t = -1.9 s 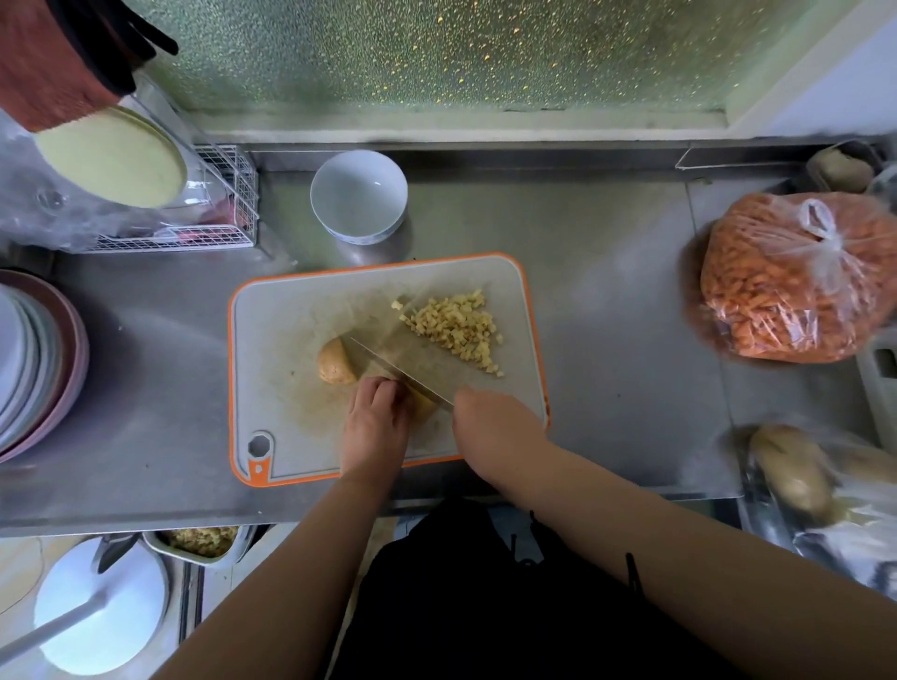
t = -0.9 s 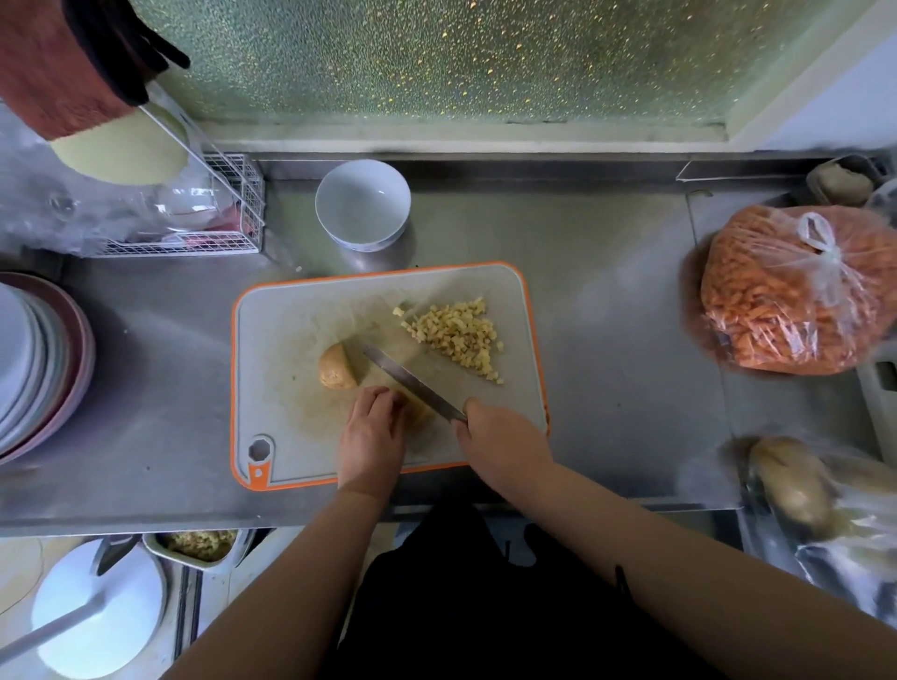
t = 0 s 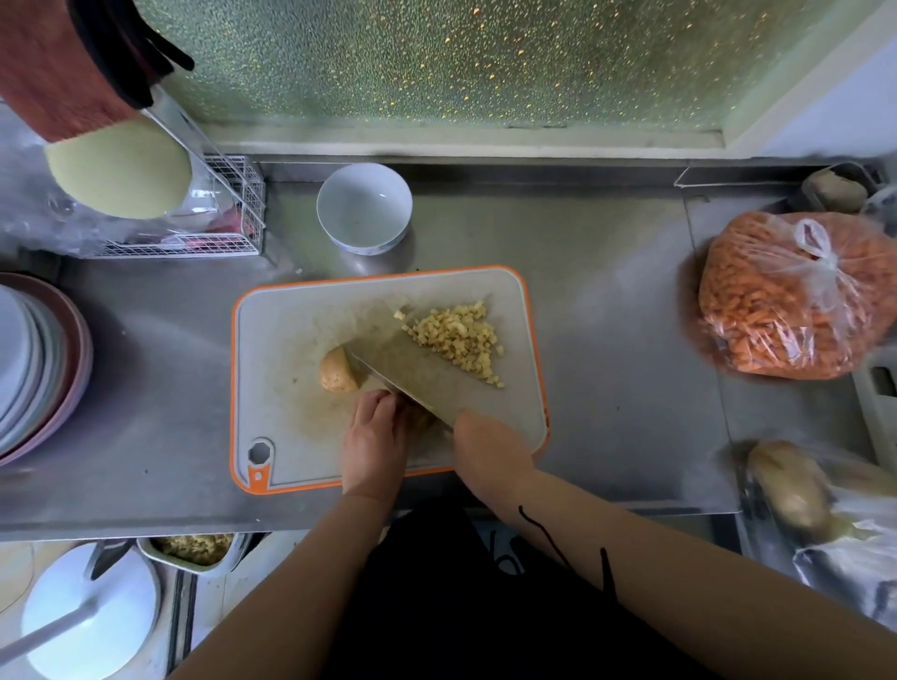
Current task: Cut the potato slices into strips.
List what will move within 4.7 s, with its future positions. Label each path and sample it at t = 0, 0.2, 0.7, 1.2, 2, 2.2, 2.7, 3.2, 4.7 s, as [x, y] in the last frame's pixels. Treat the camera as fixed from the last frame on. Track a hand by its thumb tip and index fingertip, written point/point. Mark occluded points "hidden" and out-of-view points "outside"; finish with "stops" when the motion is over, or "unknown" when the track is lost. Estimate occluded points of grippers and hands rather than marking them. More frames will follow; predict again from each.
steel cleaver with black handle: [409, 393] [419, 394] [407, 400] [403, 392] [410, 397] [410, 405] [402, 398] [402, 400] [413, 412]
left hand: [404, 412]/[401, 406] [400, 416]/[402, 407] [399, 421]/[396, 413] [398, 419]/[397, 410] [396, 423]/[396, 418] [395, 423]/[393, 415] [395, 418]/[391, 413] [395, 422]/[392, 414] [430, 404]/[425, 402]

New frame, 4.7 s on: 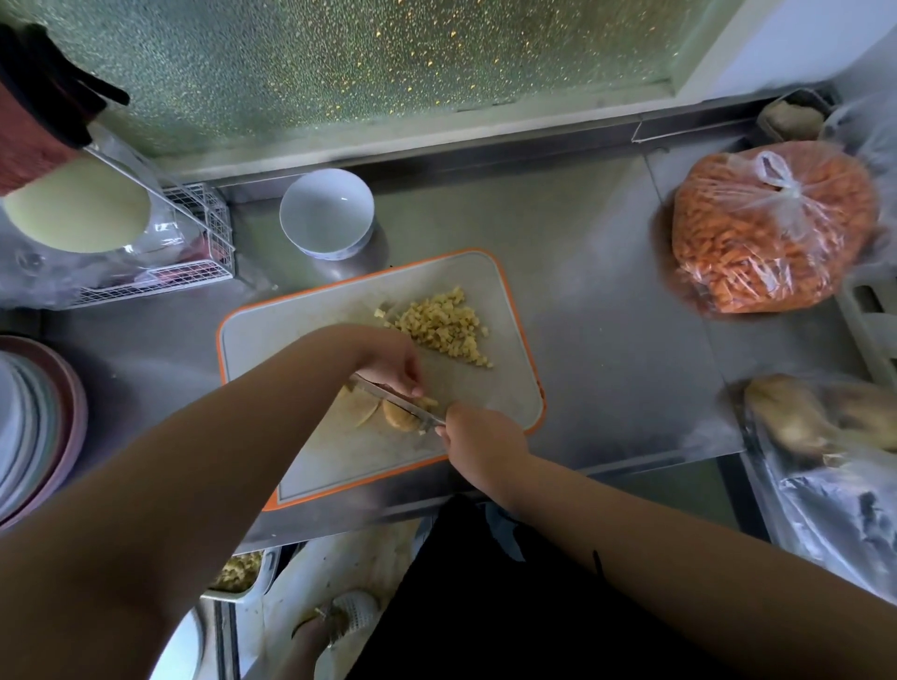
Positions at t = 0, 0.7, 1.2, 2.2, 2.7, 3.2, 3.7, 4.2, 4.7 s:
steel cleaver with black handle: [406, 405] [406, 407] [413, 403] [432, 359] [439, 362] [413, 395] [406, 404] stops
left hand: [421, 394]/[417, 393] [420, 402]/[427, 399] [422, 397]/[425, 392] [371, 425]/[354, 415] [375, 380]/[380, 374] [385, 426]/[389, 415] [390, 424]/[395, 414] stops
right hand: [439, 418]/[453, 416] [438, 420]/[452, 418] [454, 450]/[471, 439] [465, 392]/[487, 406] [478, 399]/[497, 415] [450, 423]/[468, 429] [446, 425]/[462, 431] [454, 430]/[460, 433] [452, 425]/[455, 424]

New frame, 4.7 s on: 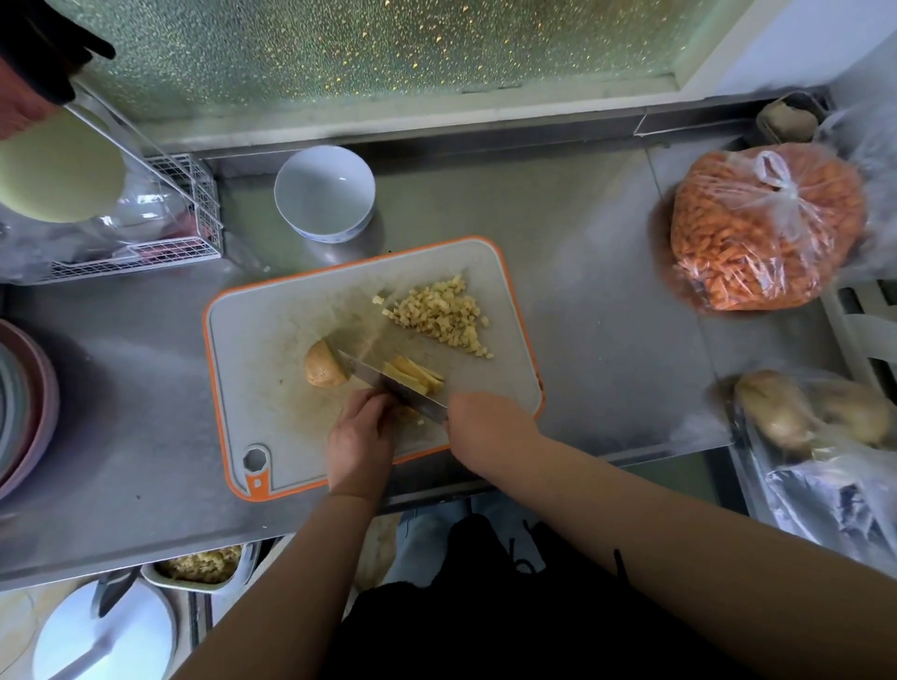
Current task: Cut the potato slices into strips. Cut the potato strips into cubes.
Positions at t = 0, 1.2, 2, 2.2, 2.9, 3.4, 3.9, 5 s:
steel cleaver with black handle: [401, 391] [399, 394] [406, 387] [400, 387] [400, 394] [397, 392] [412, 379] [417, 435]
left hand: [392, 414]/[396, 401] [389, 416]/[390, 403] [387, 417]/[391, 409] [385, 418]/[389, 410] [386, 421]/[387, 407] [384, 429]/[387, 418] [391, 400]/[394, 388] [399, 400]/[403, 406]
right hand: [453, 415]/[456, 414] [453, 422]/[451, 415] [437, 413]/[456, 423] [436, 414]/[453, 422] [435, 425]/[447, 431] [430, 423]/[446, 430] [436, 411]/[453, 422] [442, 453]/[449, 427]

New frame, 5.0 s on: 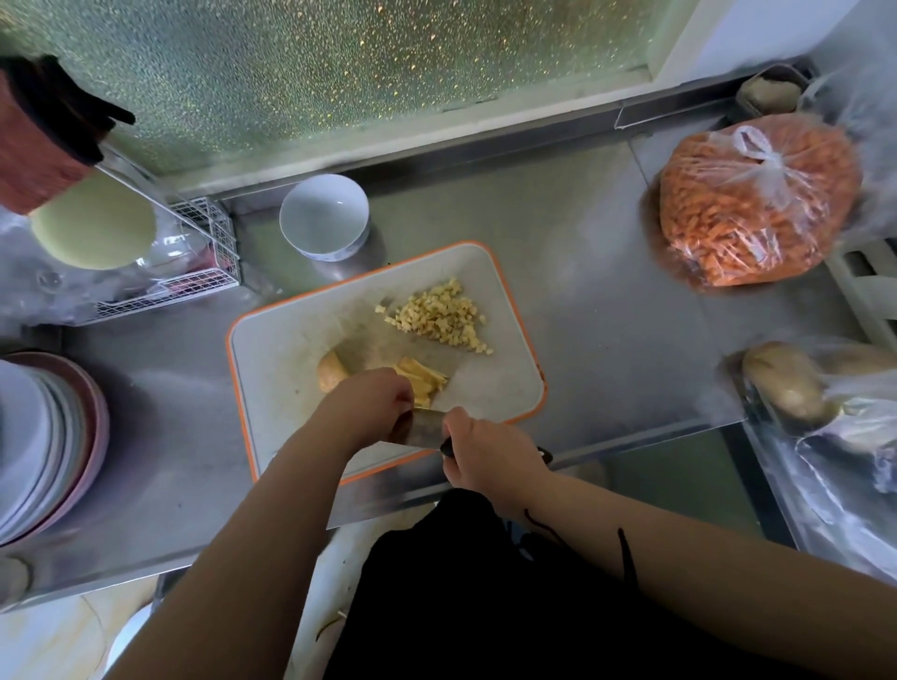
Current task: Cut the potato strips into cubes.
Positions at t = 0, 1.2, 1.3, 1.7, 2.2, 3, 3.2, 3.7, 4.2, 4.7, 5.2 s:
steel cleaver with black handle: [421, 429] [466, 353] [465, 352] [458, 352] [450, 347] [446, 355] [441, 356] [430, 363] [434, 347] [427, 367] [422, 367]
left hand: [403, 399]/[408, 405] [409, 408]/[430, 356] [415, 406]/[425, 357] [453, 413]/[406, 372] [440, 385]/[408, 367] [435, 384]/[412, 373] [438, 391]/[423, 384] [433, 385]/[416, 385] stops
right hand: [445, 444]/[451, 419] [508, 386]/[521, 379] [506, 384]/[519, 377] [493, 376]/[506, 369] [484, 373]/[498, 369] [480, 379]/[492, 374] [478, 381]/[490, 378] [466, 373]/[480, 376] [462, 370]/[478, 376] [462, 380]/[478, 384] [455, 381]/[471, 382]

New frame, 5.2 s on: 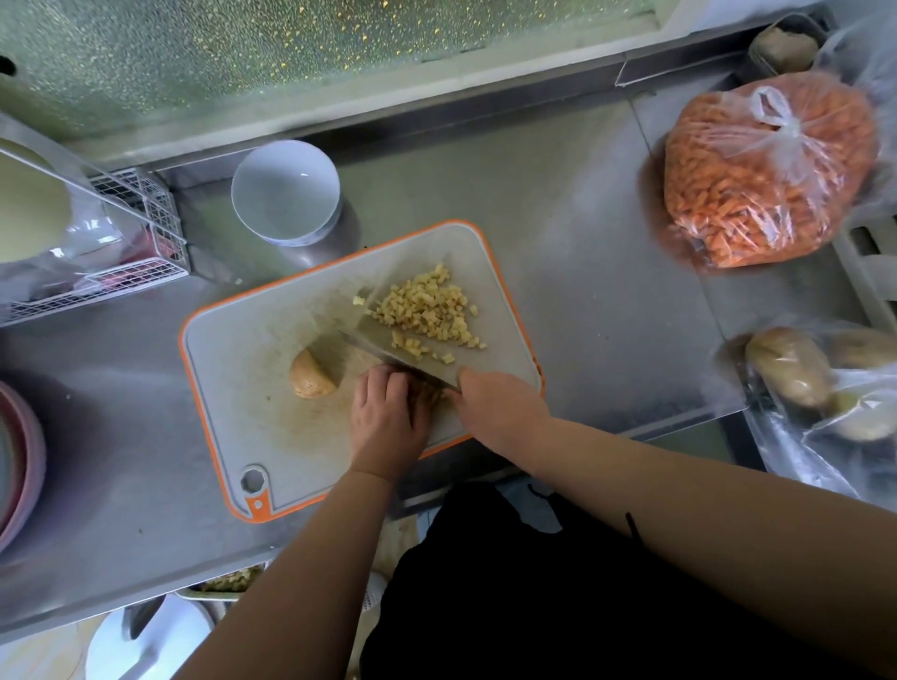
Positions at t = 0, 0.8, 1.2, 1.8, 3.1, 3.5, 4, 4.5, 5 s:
steel cleaver with black handle: [409, 367] [417, 367] [411, 372] [417, 356] [405, 376] [401, 379] [415, 354] [403, 388] [407, 366]
left hand: [419, 392]/[404, 387] [436, 401]/[409, 396] [433, 402]/[405, 395] [432, 406]/[410, 396] [410, 400]/[401, 397] [409, 402]/[403, 394] [405, 402]/[398, 397] stops
right hand: [447, 383]/[464, 381] [457, 384]/[480, 393] [449, 389]/[465, 388] [454, 382]/[477, 395] [441, 397]/[464, 403] [438, 401]/[455, 402] [449, 385]/[473, 396] [437, 407]/[458, 409] [443, 399]/[466, 405]

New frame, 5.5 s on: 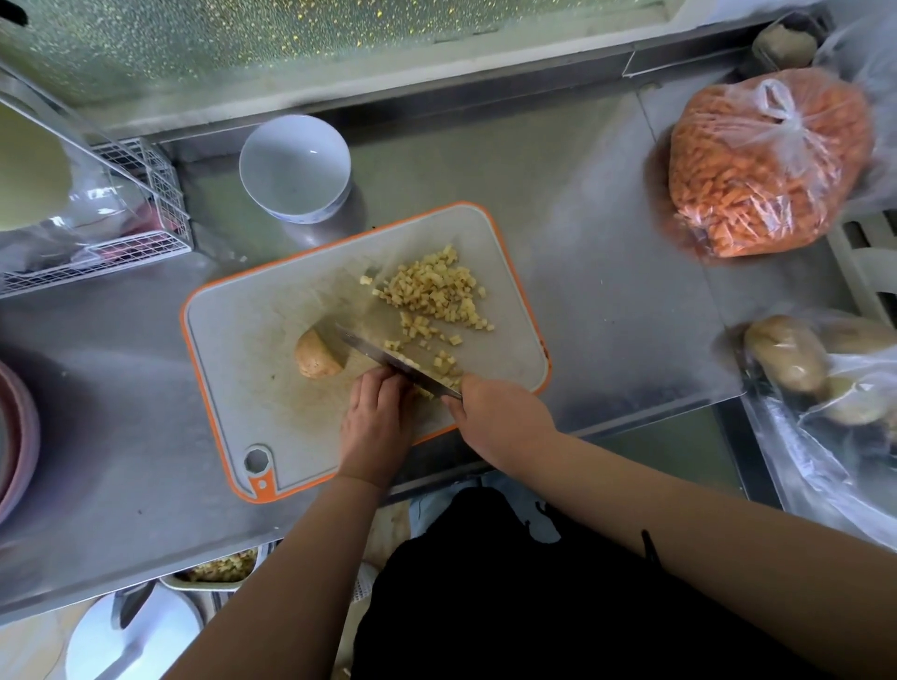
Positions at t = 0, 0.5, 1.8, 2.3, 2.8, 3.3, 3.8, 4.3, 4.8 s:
steel cleaver with black handle: [408, 372] [403, 347] [390, 358] [387, 355] [422, 300] [445, 293] [409, 319] [488, 328] [523, 294]
bunch of potato slices / strips: [416, 386] [414, 387] [392, 377] [390, 377] [421, 366] [432, 364] stops
left hand: [407, 392]/[400, 378] [406, 387]/[402, 383] [388, 396]/[389, 386] [387, 399]/[387, 391] [391, 390]/[411, 331] [384, 358]/[380, 303] [445, 368]/[477, 296] [435, 336]/[446, 279] [426, 309]/[401, 271]
right hand: [443, 390]/[463, 391] [441, 380]/[465, 388] [424, 385]/[448, 389] [417, 387]/[442, 389] [451, 302]/[438, 362] [482, 299]/[482, 340] [482, 342]/[494, 311] [528, 347]/[538, 330] [581, 333]/[587, 321]

